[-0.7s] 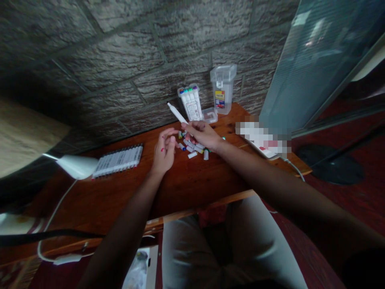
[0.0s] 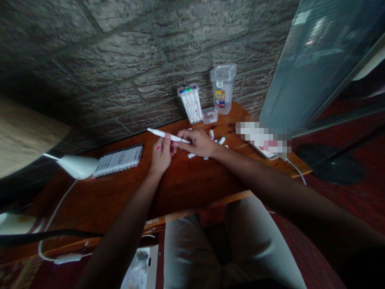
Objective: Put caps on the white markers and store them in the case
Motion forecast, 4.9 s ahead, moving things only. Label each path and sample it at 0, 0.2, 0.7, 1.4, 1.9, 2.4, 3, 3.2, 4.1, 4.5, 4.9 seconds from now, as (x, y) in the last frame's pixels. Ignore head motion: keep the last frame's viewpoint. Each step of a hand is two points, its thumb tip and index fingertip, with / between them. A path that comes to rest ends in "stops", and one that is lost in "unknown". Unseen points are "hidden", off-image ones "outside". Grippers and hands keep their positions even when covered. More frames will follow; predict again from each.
white marker: (169, 136) (171, 137) (171, 137) (178, 134) (188, 124) (186, 126) (187, 125) (185, 126) (186, 125) (189, 122) (186, 125)
left hand: (170, 134)/(173, 146) (172, 135)/(175, 149) (159, 133)/(173, 144) (169, 137)/(178, 150) (172, 137)/(181, 151) (174, 138)/(181, 152) stops
right hand: (173, 145)/(178, 145) (174, 143)/(177, 145) (176, 142)/(175, 143) (176, 138)/(178, 141) (182, 122)/(186, 133) (180, 125)/(187, 137) (182, 122)/(182, 130) (180, 124)/(180, 131) (181, 122)/(185, 136) (184, 119)/(182, 126) (181, 122)/(184, 134)

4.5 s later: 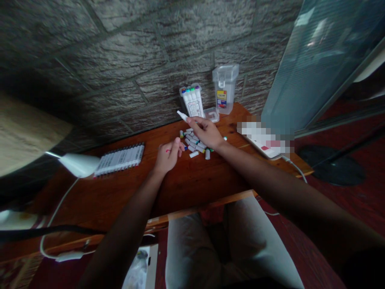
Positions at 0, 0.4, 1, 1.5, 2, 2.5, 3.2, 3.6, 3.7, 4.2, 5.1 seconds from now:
white marker: (191, 122) (189, 125) (190, 123) (188, 126) (188, 126) (186, 129) stops
right hand: (186, 119)/(184, 125) (183, 122)/(186, 134) (185, 120)/(184, 128) (183, 124)/(184, 133) (182, 125)/(184, 134) (180, 127)/(182, 136) (179, 129)/(187, 141) (180, 129)/(188, 141) (180, 129)/(188, 140) (179, 128)/(185, 139) (179, 129)/(188, 142)

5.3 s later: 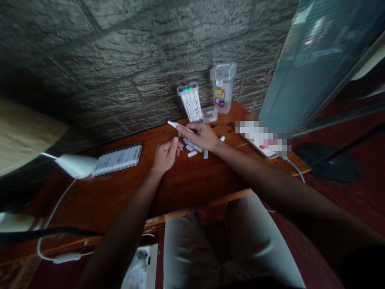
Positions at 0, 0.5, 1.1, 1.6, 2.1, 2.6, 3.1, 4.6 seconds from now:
right hand: (177, 127)/(187, 139) (180, 123)/(181, 133) (179, 125)/(183, 136) (178, 127)/(182, 138) (179, 125)/(183, 136) (181, 122)/(185, 133) (179, 124)/(185, 136) (179, 124)/(184, 136)

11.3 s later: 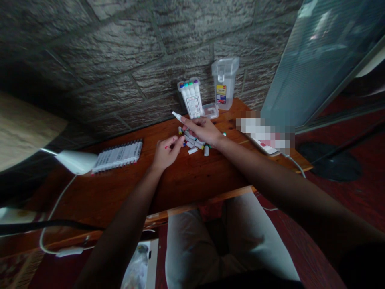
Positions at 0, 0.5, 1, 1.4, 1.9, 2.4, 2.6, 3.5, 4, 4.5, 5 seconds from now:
white marker: (186, 122) (188, 120) (190, 119) (189, 114) (187, 114) (184, 120) (184, 120) (184, 117) (188, 112) (183, 123) (179, 126)
left hand: (184, 139)/(181, 150) (183, 139)/(180, 150) (183, 139)/(180, 150) (184, 139)/(180, 150) (183, 139)/(180, 149) (183, 139)/(180, 150) (183, 139)/(180, 149) (183, 139)/(180, 149) (183, 138)/(180, 150) (184, 139)/(180, 150) (182, 138)/(181, 140)
right hand: (180, 117)/(183, 131) (184, 118)/(186, 127) (183, 119)/(186, 126) (185, 111)/(186, 121) (183, 112)/(184, 124) (181, 118)/(183, 130) (181, 120)/(181, 128) (182, 110)/(183, 127) (186, 105)/(191, 125) (179, 121)/(184, 133) (177, 131)/(179, 128)

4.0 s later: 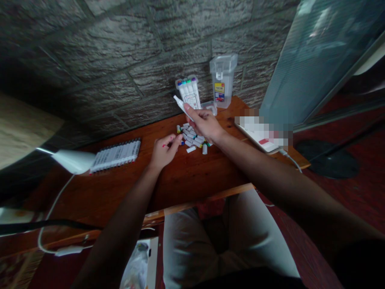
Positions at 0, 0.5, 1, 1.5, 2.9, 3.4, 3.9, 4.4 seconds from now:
white marker: (186, 110) (181, 121) (177, 124) (179, 124) (179, 135) (177, 131) (166, 128) (164, 130)
left hand: (182, 137)/(179, 148) (182, 137)/(179, 148) (180, 137)/(179, 139) (181, 138)/(179, 134) (175, 134)/(178, 130) (179, 136)/(176, 128) (167, 129)/(167, 125) (167, 131)/(167, 124)
right hand: (184, 103)/(189, 123) (177, 119)/(183, 131) (175, 129)/(177, 126) (175, 132)/(181, 126) (178, 128)/(180, 134) (178, 129)/(179, 132) (200, 118)/(196, 119) (206, 115)/(201, 115)

